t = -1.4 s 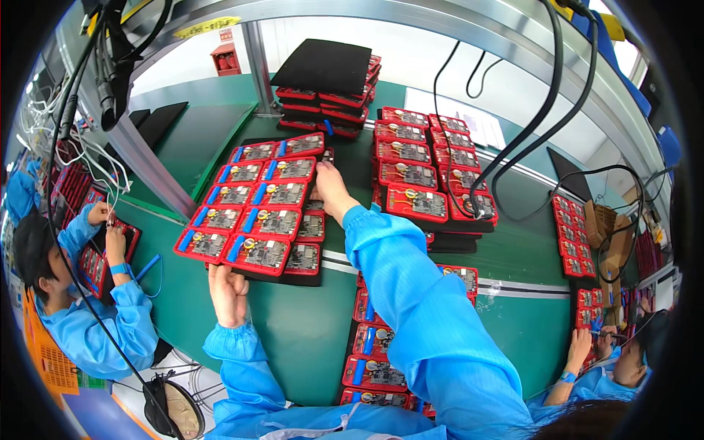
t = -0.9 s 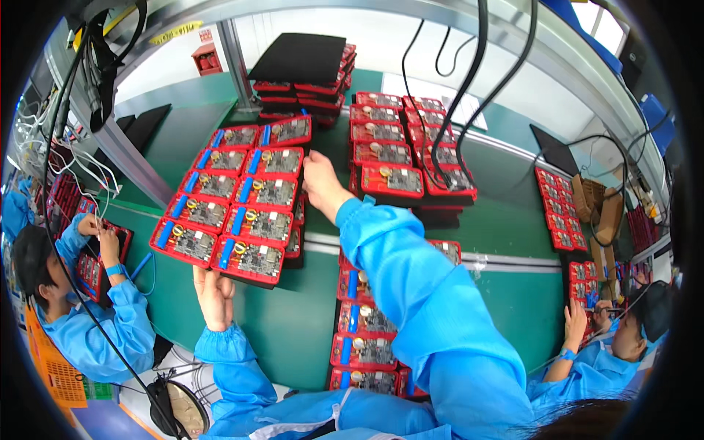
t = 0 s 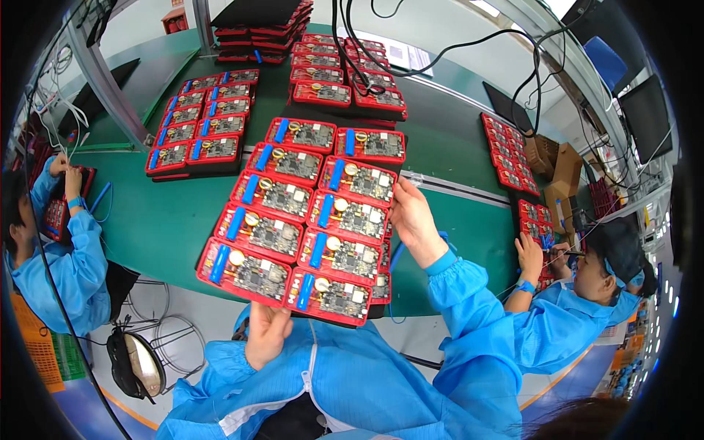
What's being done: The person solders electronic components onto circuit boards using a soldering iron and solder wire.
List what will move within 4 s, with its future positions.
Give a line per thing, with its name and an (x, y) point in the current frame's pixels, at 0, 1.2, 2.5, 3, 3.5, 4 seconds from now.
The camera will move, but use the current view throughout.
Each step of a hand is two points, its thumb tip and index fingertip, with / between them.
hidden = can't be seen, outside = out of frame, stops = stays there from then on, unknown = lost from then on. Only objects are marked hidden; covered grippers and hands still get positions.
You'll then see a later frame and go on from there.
black foam tray of red-cased circuit boards: (310, 212) (326, 222) (332, 219) stops
thin solder wire: hidden hidden (213, 169) (353, 173) (258, 118) (242, 167)
left hand: (282, 306)/(267, 276) (231, 241)/(243, 223) (257, 149)/(258, 125) (333, 184)/(342, 150) (237, 135)/(239, 127) (232, 173)/(232, 172)
right hand: (395, 181)/(382, 171) (406, 253)/(396, 234) (411, 164)/(411, 149) (349, 196)/(362, 194) outside outside

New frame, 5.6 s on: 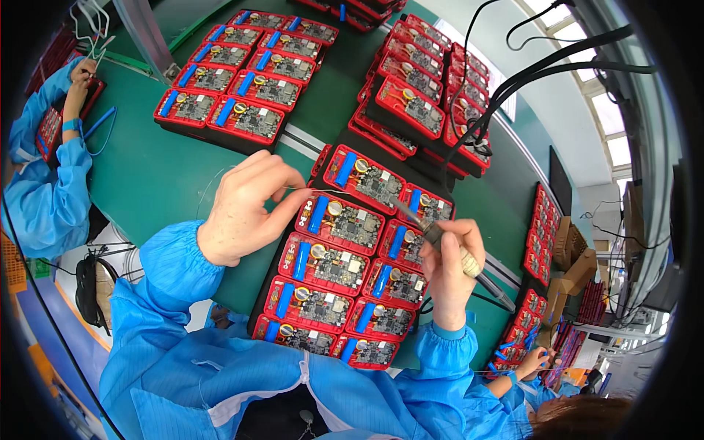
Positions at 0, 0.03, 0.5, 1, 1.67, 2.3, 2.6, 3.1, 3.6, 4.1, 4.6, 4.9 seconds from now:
soldering iron: (453, 249) (453, 245) (427, 231) (421, 230) (420, 231) (420, 232) (424, 229) (422, 233) (427, 278) (404, 278) (399, 275) (399, 275)
thin solder wire: (312, 190) (316, 190) (341, 182) (344, 183) (346, 181) (352, 180) (351, 183) (353, 182) (308, 209) (317, 236) stops
left hand: (297, 192)/(294, 190) (302, 191)/(299, 188) (329, 185)/(330, 185) (331, 187)/(331, 186) (333, 187)/(334, 187) (337, 189)/(339, 187) (335, 189)/(336, 188) (338, 188)/(340, 187) (292, 209)/(302, 199) (305, 245)/(309, 236) stops
right hand: (445, 237)/(441, 227) (441, 230)/(441, 223) (408, 211)/(419, 215) (399, 211)/(411, 213) unknown

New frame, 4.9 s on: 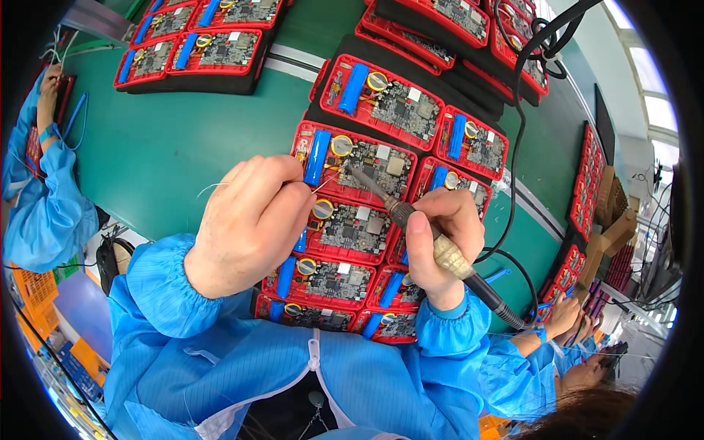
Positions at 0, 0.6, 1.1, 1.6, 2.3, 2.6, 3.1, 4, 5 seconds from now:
soldering iron: (438, 244) (452, 254) (427, 298) (415, 294) (426, 333) (412, 339) (396, 336) (391, 363) (372, 363)
thin solder wire: (318, 189) (318, 181) (307, 247) (307, 242) (290, 285) (296, 297) (297, 287) (289, 329) (292, 318)
left hand: (300, 203)/(299, 195) (296, 190)/(301, 181) (295, 254)/(293, 250) (294, 249)/(293, 250) (271, 290)/(271, 288) (280, 300)/(282, 302) (285, 291)/(285, 293) (280, 334)/(277, 334) (282, 326)/(280, 330)
right hand: (402, 212)/(420, 212) (417, 224)/(435, 223) (395, 273)/(414, 268) (380, 267)/(398, 264) (403, 321)/(418, 308) (390, 325)/(402, 312) (366, 315)/(380, 310) (370, 351)/(380, 341) (346, 348)/(358, 343)

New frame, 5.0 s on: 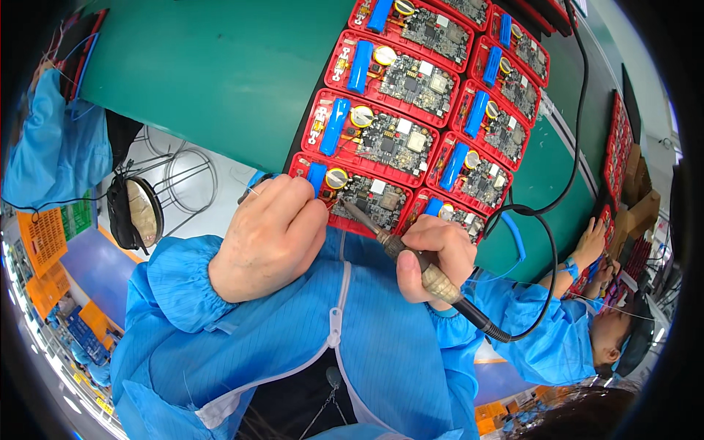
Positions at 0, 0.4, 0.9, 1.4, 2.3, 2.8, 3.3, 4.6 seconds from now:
soldering iron: (427, 273) (481, 294) (499, 304) (485, 298) (525, 261) (522, 247) (530, 251) (544, 205)
thin solder wire: (329, 209) (342, 226) (417, 244) (419, 237) (458, 193) (456, 182) (463, 185) (488, 133)
left hand: (314, 222)/(313, 221) (317, 236)/(328, 218) (393, 248)/(410, 239) (402, 243)/(414, 235) (437, 191)/(452, 185) (440, 184)/(449, 177) (442, 185)/(457, 177) (472, 137)/(477, 127)
right hand: (394, 252)/(411, 243) (467, 284)/(479, 267) (494, 290)/(497, 282) (468, 277)/(480, 275) (520, 238)/(521, 240) (507, 219)/(514, 224) (521, 229)/(524, 227) (532, 174)/(537, 184)

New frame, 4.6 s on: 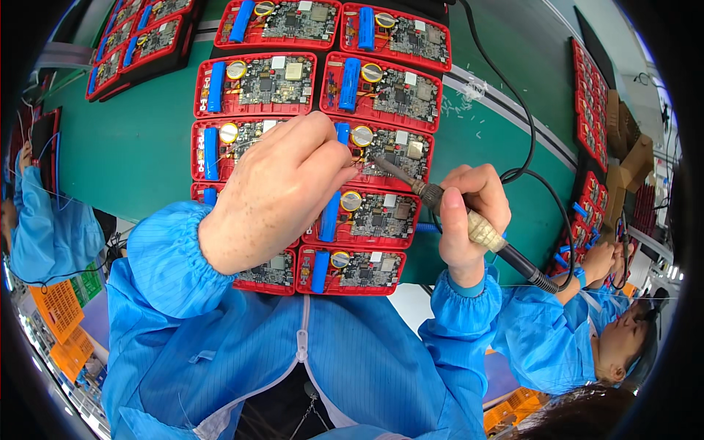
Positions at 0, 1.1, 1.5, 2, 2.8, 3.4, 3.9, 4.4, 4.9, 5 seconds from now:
soldering iron: (466, 220) (492, 168) (485, 159) (482, 156) (500, 106) (493, 98) (498, 102) (503, 106) (636, 207) hidden
thin solder wire: (359, 162) (363, 93) (362, 95) (361, 95) (372, 32) (384, 28) (385, 30) (373, 27) (194, 134) (183, 150)
left hand: (341, 173)/(337, 162) (340, 113)/(345, 97) (342, 102)/(348, 90) (340, 104)/(345, 90) (350, 37)/(354, 22) (367, 37)/(369, 26) (365, 41)/(367, 26) (355, 35)/(360, 20) (205, 93)/(195, 86) (190, 99)/(178, 97)
right hand: (440, 187)/(451, 196) (466, 133)/(476, 140) (457, 125)/(467, 132) (452, 121)/(461, 128) (473, 67)/(481, 81) (461, 60)/(471, 75) unknown

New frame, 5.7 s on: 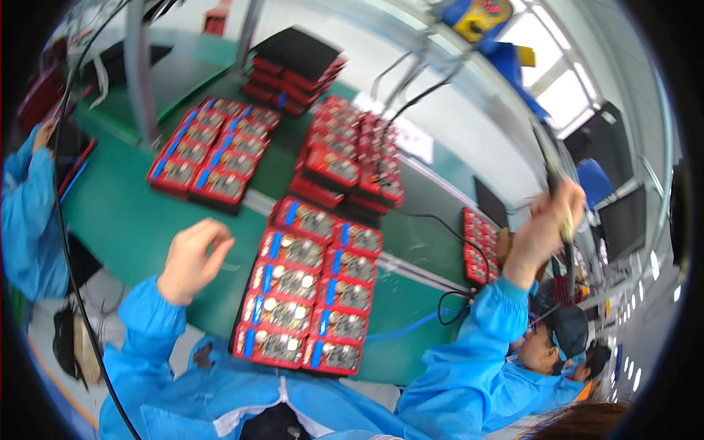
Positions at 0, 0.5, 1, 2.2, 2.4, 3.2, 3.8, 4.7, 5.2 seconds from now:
soldering iron: (559, 198) (341, 264) (320, 233) (354, 268) (352, 256) (345, 254) (347, 252) (356, 269) (304, 264)
thin solder wire: (228, 265) (288, 237) (291, 240) (289, 235) (293, 239) (293, 235) (300, 237) (264, 273) (271, 278)
left hand: (228, 243)/(225, 240) (295, 226)/(291, 219) (298, 228)/(294, 223) (294, 226)/(292, 223) (292, 226)/(289, 225) (290, 224)/(287, 223) (288, 223)/(287, 223) (272, 259)/(272, 249) (277, 262)/(278, 256)
right hand: (566, 179)/(557, 184) (317, 271)/(314, 254) (310, 233)/(305, 223) (337, 265)/(349, 250) (336, 244)/(344, 242) (327, 243)/(336, 240) (329, 241)/(337, 240) (333, 290)/(337, 262) (297, 273)/(287, 259)

